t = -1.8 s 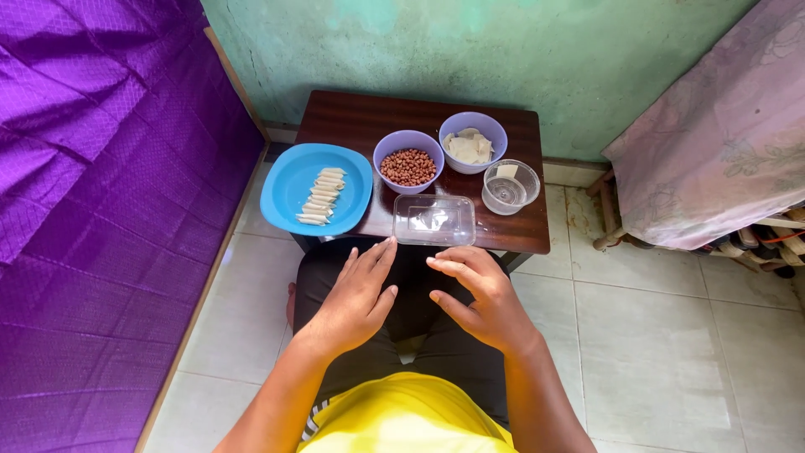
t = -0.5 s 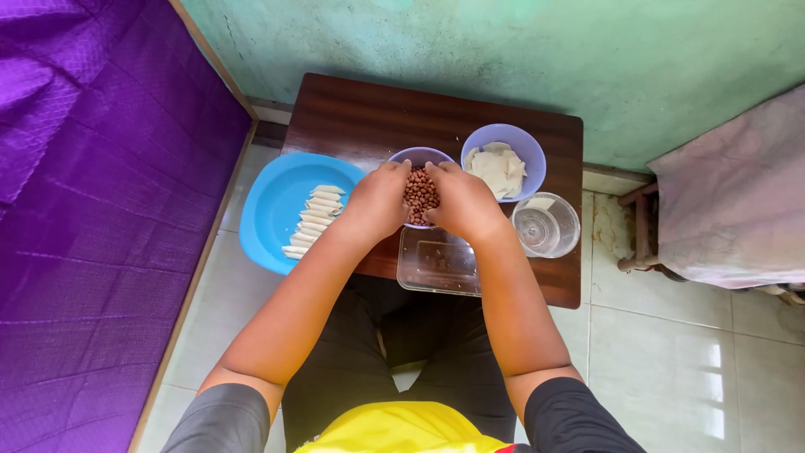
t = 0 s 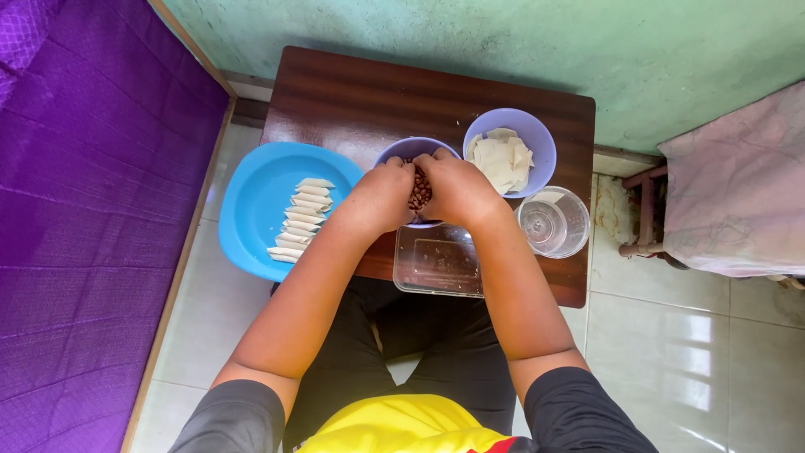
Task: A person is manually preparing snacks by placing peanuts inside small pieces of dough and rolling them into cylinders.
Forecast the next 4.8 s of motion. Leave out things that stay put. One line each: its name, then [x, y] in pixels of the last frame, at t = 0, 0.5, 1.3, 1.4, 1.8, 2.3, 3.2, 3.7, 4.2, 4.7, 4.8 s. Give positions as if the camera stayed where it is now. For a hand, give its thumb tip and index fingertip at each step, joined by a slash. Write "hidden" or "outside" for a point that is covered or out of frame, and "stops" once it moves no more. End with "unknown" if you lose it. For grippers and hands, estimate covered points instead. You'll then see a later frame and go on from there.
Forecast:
handful of red-skinned peanuts: [420, 189] [419, 190] [420, 188] [421, 188] [421, 188] [422, 185] [421, 186] [423, 188] [421, 200] [421, 208] [421, 208]
left hand: [409, 217]/[404, 176] [409, 213]/[404, 174] [411, 209]/[408, 179] [411, 208]/[409, 180] [412, 205]/[409, 181] [410, 198]/[410, 175] [409, 199]/[406, 186] [410, 205]/[411, 190] [407, 187]/[414, 191] [406, 186]/[418, 187] [405, 186]/[422, 184]
right hand: [425, 215]/[422, 163] [425, 210]/[421, 171] [426, 206]/[422, 179] [426, 206]/[422, 180] [426, 203]/[425, 185] [423, 201]/[428, 191] [426, 207]/[425, 187] [427, 208]/[425, 186] [437, 196]/[427, 192] [442, 190]/[427, 189] [443, 188]/[428, 185]

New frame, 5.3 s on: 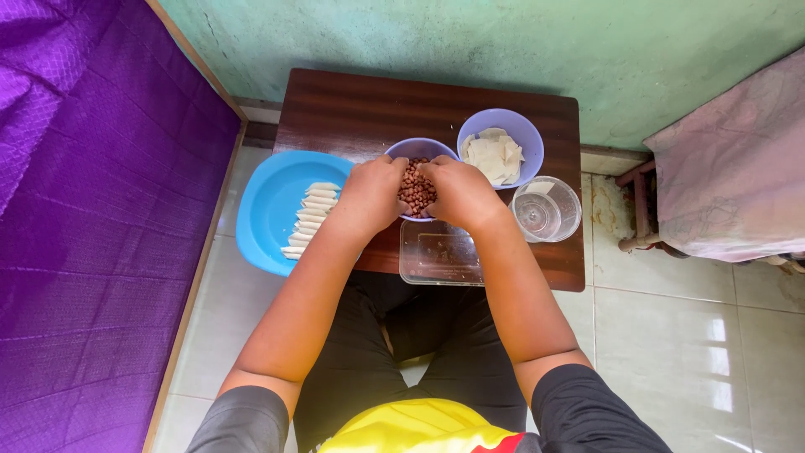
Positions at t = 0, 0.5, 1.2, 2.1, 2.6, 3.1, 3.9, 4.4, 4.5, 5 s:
left hand: [401, 208]/[401, 167] [409, 210]/[403, 166] [413, 209]/[410, 176] [408, 195]/[406, 178] stops
right hand: [429, 215]/[424, 173] [426, 211]/[420, 163] [425, 203]/[426, 179] [426, 192]/[421, 180] stops

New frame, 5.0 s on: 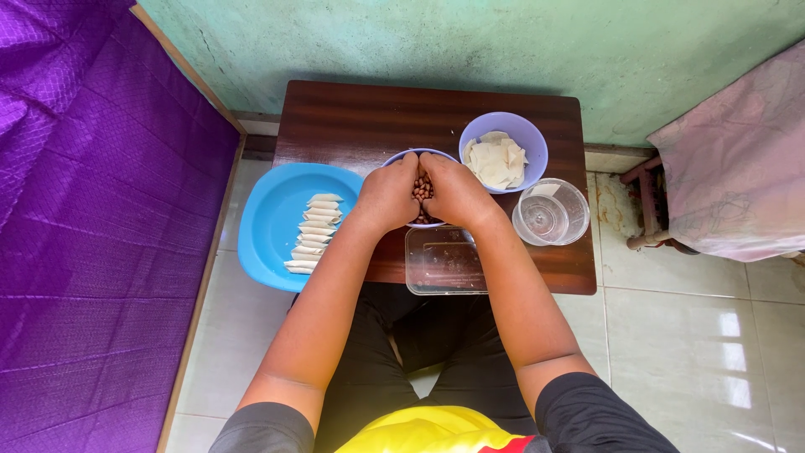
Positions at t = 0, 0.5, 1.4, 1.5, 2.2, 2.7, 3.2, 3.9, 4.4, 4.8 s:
handful of red-skinned peanuts: [423, 187] [425, 184] [434, 209] [432, 206] [427, 191] [428, 194] stops
left hand: [412, 198]/[411, 177] [410, 199]/[412, 174] [424, 227]/[430, 197] [418, 216]/[428, 185] [418, 199]/[414, 192] [419, 201]/[420, 192] [408, 205]/[419, 196] [410, 205]/[417, 198] [410, 208]/[416, 204] [407, 215]/[411, 208]
right hand: [427, 203]/[423, 178] [430, 198]/[423, 176] [446, 215]/[441, 197] [443, 218]/[437, 190] [439, 193]/[444, 188] [440, 196]/[445, 194] [443, 201]/[439, 199] [441, 206]/[436, 203] [440, 218]/[438, 211] [439, 215]/[436, 206]

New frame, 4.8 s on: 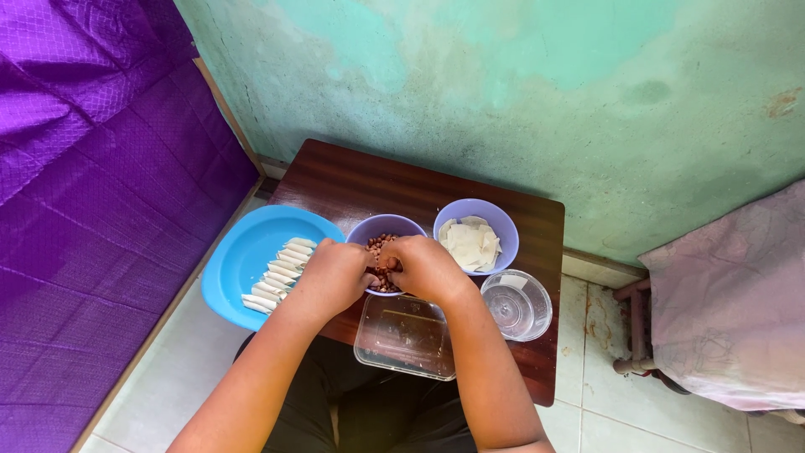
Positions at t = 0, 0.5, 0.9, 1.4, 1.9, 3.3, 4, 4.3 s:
right hand: [393, 283]/[391, 273] [396, 276]/[393, 266] [395, 275]/[391, 265] [397, 266]/[388, 255] [392, 285]/[386, 267] [394, 276]/[386, 262] [389, 272]/[377, 253] [392, 275]/[369, 249]

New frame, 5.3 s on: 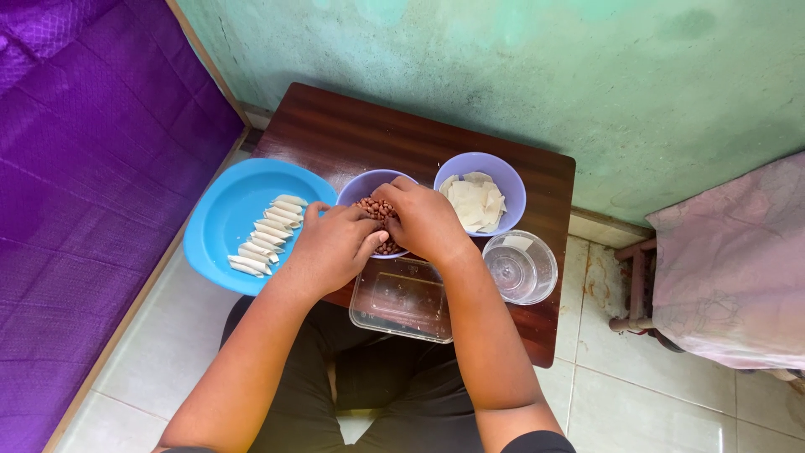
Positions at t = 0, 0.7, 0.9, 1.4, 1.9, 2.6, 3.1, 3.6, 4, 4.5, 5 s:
left hand: [379, 234]/[376, 235] [353, 241]/[371, 234] [336, 251]/[356, 242] [286, 302]/[306, 290] [372, 330]/[389, 321] [478, 255]/[500, 239] [499, 232]/[500, 220] [498, 219]/[505, 209] [487, 219]/[522, 208] [473, 210]/[488, 206] [484, 223]/[478, 222]
right hand: [391, 224]/[378, 202] [385, 214]/[383, 209] [382, 205]/[379, 201] [365, 223]/[363, 223] [444, 329]/[438, 328] [567, 273]/[563, 263] [530, 238]/[524, 217] [531, 235]/[520, 221] [541, 238]/[525, 219] [530, 216]/[521, 211] [507, 199]/[506, 198]

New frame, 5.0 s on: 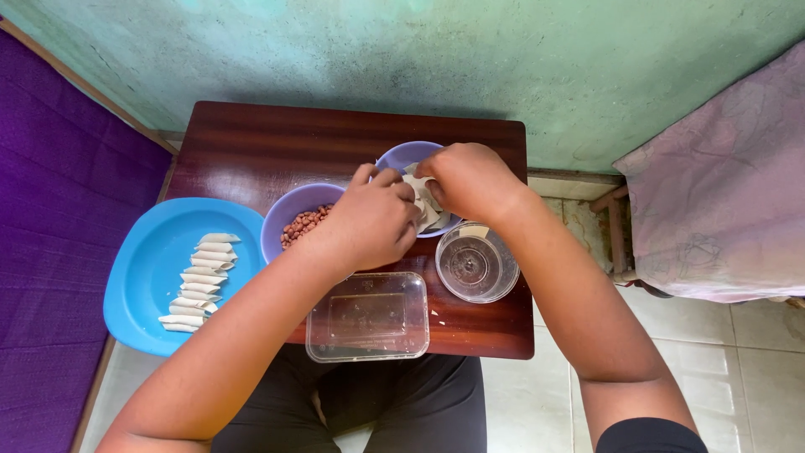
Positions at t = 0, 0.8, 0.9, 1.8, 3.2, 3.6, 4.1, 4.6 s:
small square dough wrapper: hidden hidden hidden [426, 179] [436, 194] [444, 209] [416, 305] [377, 405]
left hand: [410, 222]/[407, 219] [402, 216]/[402, 207] [400, 213]/[400, 203] [397, 218]/[400, 211] [401, 206]/[400, 194] [405, 215]/[409, 200] [400, 324]/[399, 297] [354, 427]/[356, 397]
right hand: [435, 186]/[435, 185] [431, 190]/[412, 182] [434, 192]/[417, 184] [446, 177]/[440, 172] [454, 197]/[444, 189] [463, 217]/[459, 199] [429, 311]/[441, 280] [389, 405]/[403, 370]

